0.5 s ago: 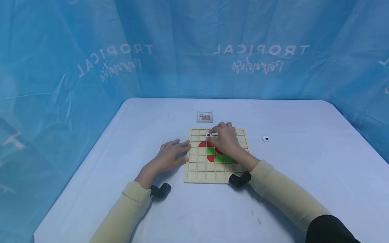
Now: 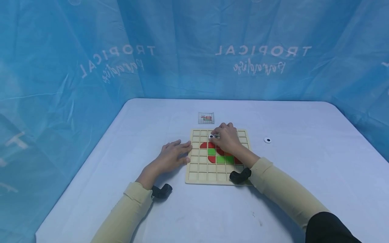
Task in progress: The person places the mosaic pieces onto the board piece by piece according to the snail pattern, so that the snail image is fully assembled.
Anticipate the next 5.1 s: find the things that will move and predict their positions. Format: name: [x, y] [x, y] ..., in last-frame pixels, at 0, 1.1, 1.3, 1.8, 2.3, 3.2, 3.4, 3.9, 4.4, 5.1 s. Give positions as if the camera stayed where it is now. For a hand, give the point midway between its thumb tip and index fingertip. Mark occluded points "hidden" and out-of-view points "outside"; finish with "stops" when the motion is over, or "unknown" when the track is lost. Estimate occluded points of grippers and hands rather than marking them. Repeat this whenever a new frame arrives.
round white eye piece with black pupil: [267, 140] [267, 140] [267, 140] [267, 140] [266, 139] [264, 137] [260, 137] [230, 135] [207, 134] hidden
right hand: [206, 137] [237, 137] [251, 138] [268, 142] [264, 140] [262, 138] [257, 137] [227, 137] [204, 136] unknown

